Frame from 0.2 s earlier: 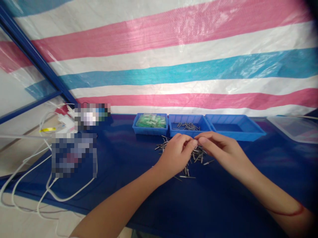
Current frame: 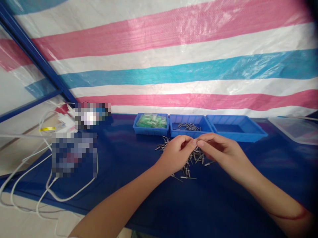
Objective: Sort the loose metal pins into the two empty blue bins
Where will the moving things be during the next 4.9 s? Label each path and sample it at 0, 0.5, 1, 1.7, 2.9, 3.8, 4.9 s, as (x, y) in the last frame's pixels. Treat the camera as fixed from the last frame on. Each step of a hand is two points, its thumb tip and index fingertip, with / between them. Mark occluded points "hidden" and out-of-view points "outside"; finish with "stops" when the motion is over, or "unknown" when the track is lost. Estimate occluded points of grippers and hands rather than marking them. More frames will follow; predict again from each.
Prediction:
left hand: (196, 141)/(197, 146) (202, 147)/(202, 149) (194, 140)/(192, 141) (201, 164)/(199, 162) (193, 144)/(193, 147) (194, 140)/(196, 138) (188, 149)/(190, 148)
right hand: (197, 145)/(196, 145) (200, 143)/(199, 142) (198, 142)/(195, 144) (205, 132)/(200, 134) (199, 144)/(196, 144) (200, 144)/(199, 141) (206, 140)/(204, 139)

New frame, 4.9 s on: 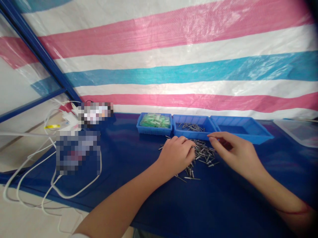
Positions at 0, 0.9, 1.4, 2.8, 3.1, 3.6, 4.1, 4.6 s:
left hand: (193, 149)/(194, 148) (195, 151)/(194, 152) (195, 152)/(192, 152) (183, 143)/(186, 142) (203, 162)/(201, 160) (201, 152)/(196, 152) (200, 144)/(200, 146) (198, 142)/(199, 146)
right hand: (212, 141)/(209, 139) (206, 148)/(202, 147) (205, 149)/(202, 147) (208, 145)/(205, 145) (210, 145)/(206, 145) (205, 148)/(202, 150) (203, 148)/(198, 150) (203, 145)/(203, 144)

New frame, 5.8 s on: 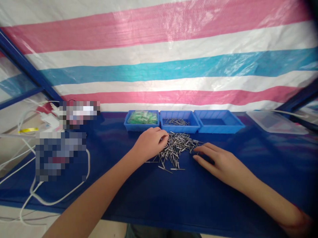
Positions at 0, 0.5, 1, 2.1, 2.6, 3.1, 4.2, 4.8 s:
metal pin: hidden hidden hidden (176, 143) (176, 144) (176, 131) hidden hidden
left hand: (167, 137)/(168, 138) (165, 138)/(168, 139) (168, 143)/(170, 143) (177, 147)/(177, 149) (179, 149)/(175, 150) (165, 135)/(165, 133) (186, 140)/(185, 142) (186, 141)/(184, 143)
right hand: (197, 156)/(193, 152) (182, 146)/(185, 148) (184, 145)/(184, 147) (179, 145)/(179, 141) (179, 147)/(176, 145) (180, 133)/(180, 140) (191, 127)/(188, 131) (190, 128)/(187, 132)

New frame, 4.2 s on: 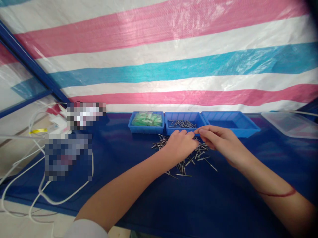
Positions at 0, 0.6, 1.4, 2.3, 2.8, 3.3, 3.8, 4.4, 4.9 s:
metal pin: hidden hidden (189, 137) (182, 139) hidden hidden hidden hidden hidden
left hand: (193, 144)/(191, 145) (193, 145)/(190, 147) (187, 139)/(187, 141) (182, 144)/(180, 142) (182, 144)/(183, 142) (190, 146)/(191, 150) (190, 144)/(188, 144) (182, 146)/(178, 144) (178, 143)/(179, 141)
right hand: (198, 131)/(195, 135) (197, 131)/(194, 136) (192, 135)/(191, 138) (186, 145)/(180, 143) (197, 116)/(191, 123) (195, 129)/(193, 133) (192, 134)/(194, 143) (180, 147)/(181, 158) (182, 143)/(182, 147)

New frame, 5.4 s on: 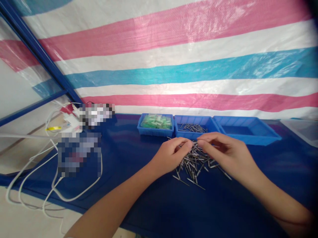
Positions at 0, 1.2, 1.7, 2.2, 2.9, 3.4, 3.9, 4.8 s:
left hand: (192, 145)/(194, 149) (202, 152)/(199, 155) (200, 148)/(197, 148) (203, 152)/(197, 153) (203, 149)/(197, 151) (203, 152)/(202, 157) (203, 153)/(198, 154) (205, 167)/(202, 163)
right hand: (199, 142)/(198, 143) (220, 134)/(217, 131) (211, 144)/(208, 144) (211, 146)/(207, 148) (204, 147)/(202, 150) (203, 148)/(201, 149) (204, 150)/(199, 148) (216, 129)/(211, 133)

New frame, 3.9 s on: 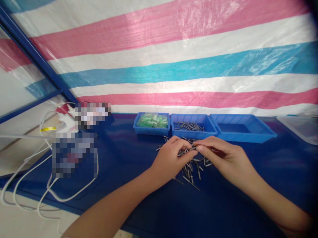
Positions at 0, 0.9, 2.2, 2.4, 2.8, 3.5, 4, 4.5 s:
left hand: (197, 152)/(192, 153) (199, 166)/(197, 162) (199, 169)/(193, 166) (198, 168)/(196, 166) (200, 171)/(195, 169) (199, 169)/(197, 167) (200, 170)/(193, 168) (191, 154)/(189, 154)
right hand: (198, 149)/(193, 147) (210, 128)/(206, 132) (206, 137)/(203, 143) (206, 138)/(203, 143) (204, 139)/(202, 144) (204, 139)/(201, 146) (203, 140)/(201, 146) (206, 138)/(203, 145)

